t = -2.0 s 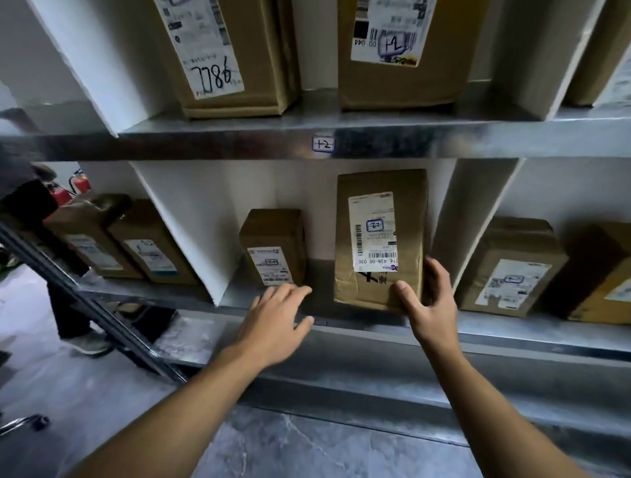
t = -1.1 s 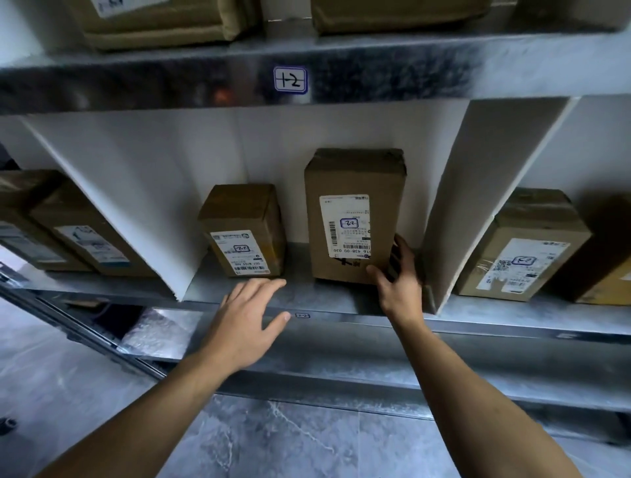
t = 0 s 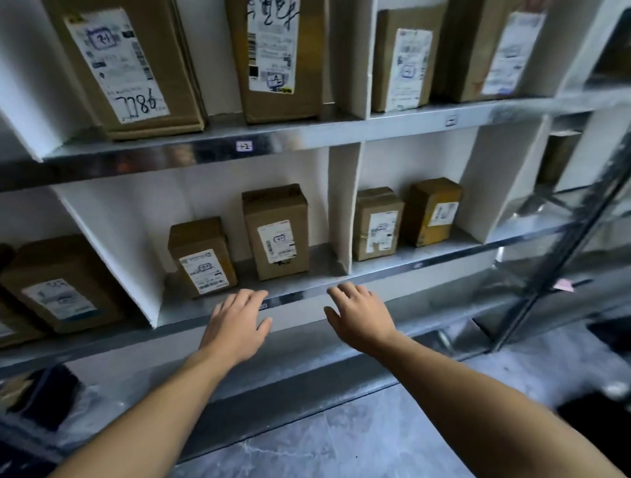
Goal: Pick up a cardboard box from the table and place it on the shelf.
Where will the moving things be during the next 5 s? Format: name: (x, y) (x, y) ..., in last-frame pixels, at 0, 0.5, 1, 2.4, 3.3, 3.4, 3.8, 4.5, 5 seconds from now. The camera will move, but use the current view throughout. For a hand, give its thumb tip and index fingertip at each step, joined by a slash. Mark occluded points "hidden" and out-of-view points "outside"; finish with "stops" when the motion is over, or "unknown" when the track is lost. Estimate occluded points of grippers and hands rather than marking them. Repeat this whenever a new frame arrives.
left hand: (271, 312)/(266, 285) (445, 321)/(445, 292) outside outside outside outside outside outside outside
right hand: (328, 311)/(333, 299) (521, 355)/(532, 341) outside outside outside outside outside outside outside

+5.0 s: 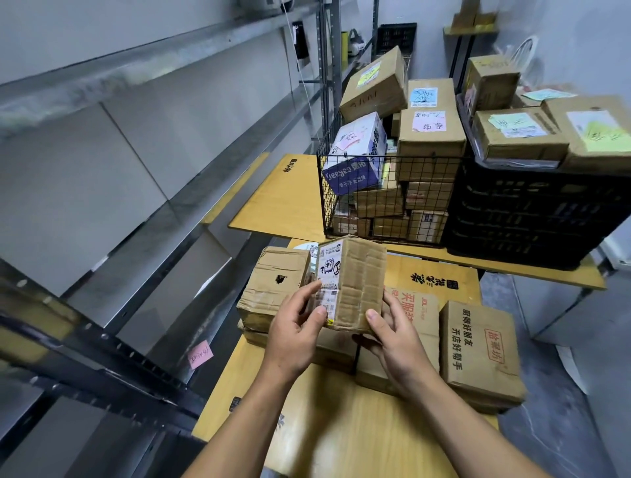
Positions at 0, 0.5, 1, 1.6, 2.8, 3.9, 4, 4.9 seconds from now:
small cardboard box with white label: (350, 284) (320, 295) (245, 328) outside outside outside stops
left hand: (323, 307)/(320, 281) (311, 324)/(294, 289) (240, 366)/(216, 331) outside outside outside outside outside/(162, 448)
right hand: (366, 312)/(367, 290) (353, 315)/(351, 285) (263, 354)/(270, 313) outside/(65, 464) outside outside outside (271, 476)/(282, 425)

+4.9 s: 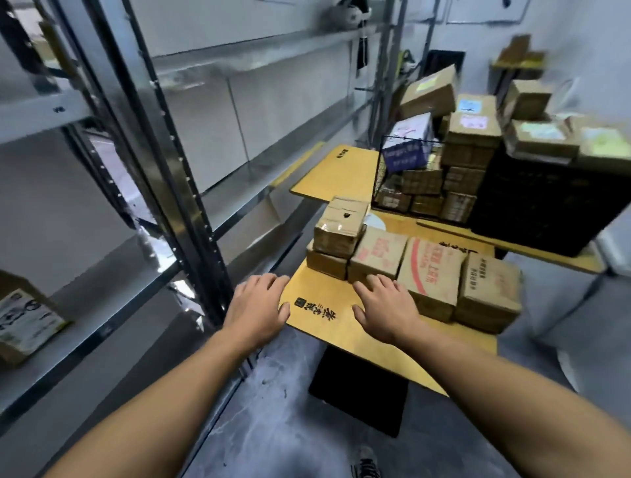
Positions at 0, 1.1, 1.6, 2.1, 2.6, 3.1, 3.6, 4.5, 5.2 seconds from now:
small cardboard box with white label: (26, 319) (26, 319) (26, 319) (26, 319) (26, 319) (26, 319) (26, 319) (26, 319) (3, 324)
creased taped cardboard box with a hole: (341, 227) (339, 236) (344, 237) (340, 225) (342, 224) (316, 228) (237, 252) (111, 253) (91, 251)
left hand: (290, 300)/(288, 274) (334, 223)/(330, 213) (331, 225)/(326, 212) (331, 212)/(323, 200) (335, 218)/(334, 209) (325, 234)/(307, 223) (245, 267)/(223, 248) (101, 287)/(71, 263) (39, 294)/(1, 273)
right hand: (350, 305)/(355, 285) (359, 231)/(361, 223) (349, 222)/(353, 215) (366, 216)/(365, 206) (364, 221)/(364, 208) (353, 228)/(351, 207) (263, 245)/(261, 227) (123, 256)/(124, 233) (115, 247)/(114, 232)

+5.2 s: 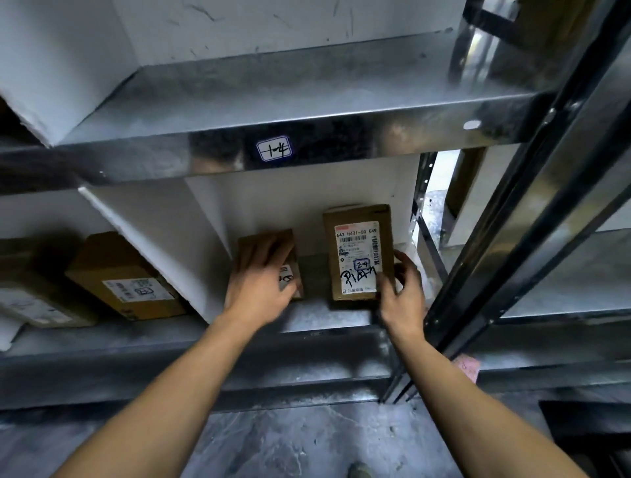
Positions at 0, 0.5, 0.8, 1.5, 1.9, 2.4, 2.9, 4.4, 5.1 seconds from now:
creased taped cardboard box with a hole: (359, 252) (347, 267) (348, 263) (355, 252) (351, 256) stops
left hand: (295, 280)/(289, 240) (290, 286)/(286, 243) (288, 285)/(284, 243) (286, 281)/(281, 245) (303, 324)/(307, 292) outside outside unknown
right hand: (380, 272)/(391, 252) (356, 296)/(385, 261) (351, 284)/(375, 258) (363, 270)/(386, 244) (372, 344)/(387, 317) outside unknown

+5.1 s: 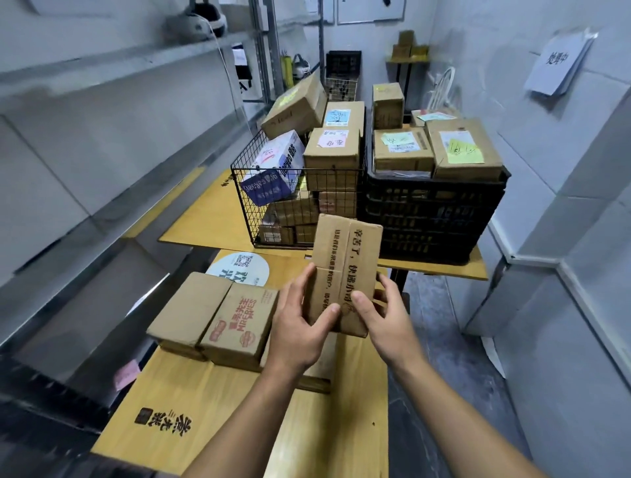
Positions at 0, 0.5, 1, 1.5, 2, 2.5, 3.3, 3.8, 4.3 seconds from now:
cardboard box with black Chinese lettering: (343, 275) (337, 273) (291, 273) (291, 256) (193, 289) outside hidden hidden hidden
left hand: (337, 305)/(312, 262) (319, 298)/(306, 268) (286, 301)/(262, 269) (290, 292)/(260, 253) (191, 349)/(147, 297) outside unknown
right hand: (355, 292)/(366, 270) (372, 295)/(370, 274) (331, 280)/(329, 258) (313, 281)/(336, 235) (215, 326)/(252, 267) outside unknown

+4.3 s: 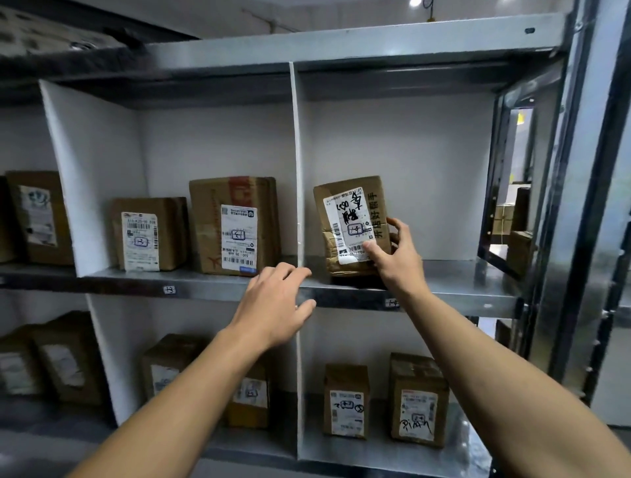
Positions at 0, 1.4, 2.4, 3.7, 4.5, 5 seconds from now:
cardboard box with black Chinese lettering: (352, 227) (337, 232) hidden hidden hidden hidden
left hand: (315, 294)/(311, 263) (424, 448)/(434, 407) unknown
right hand: (364, 241)/(384, 219) outside/(555, 476) unknown

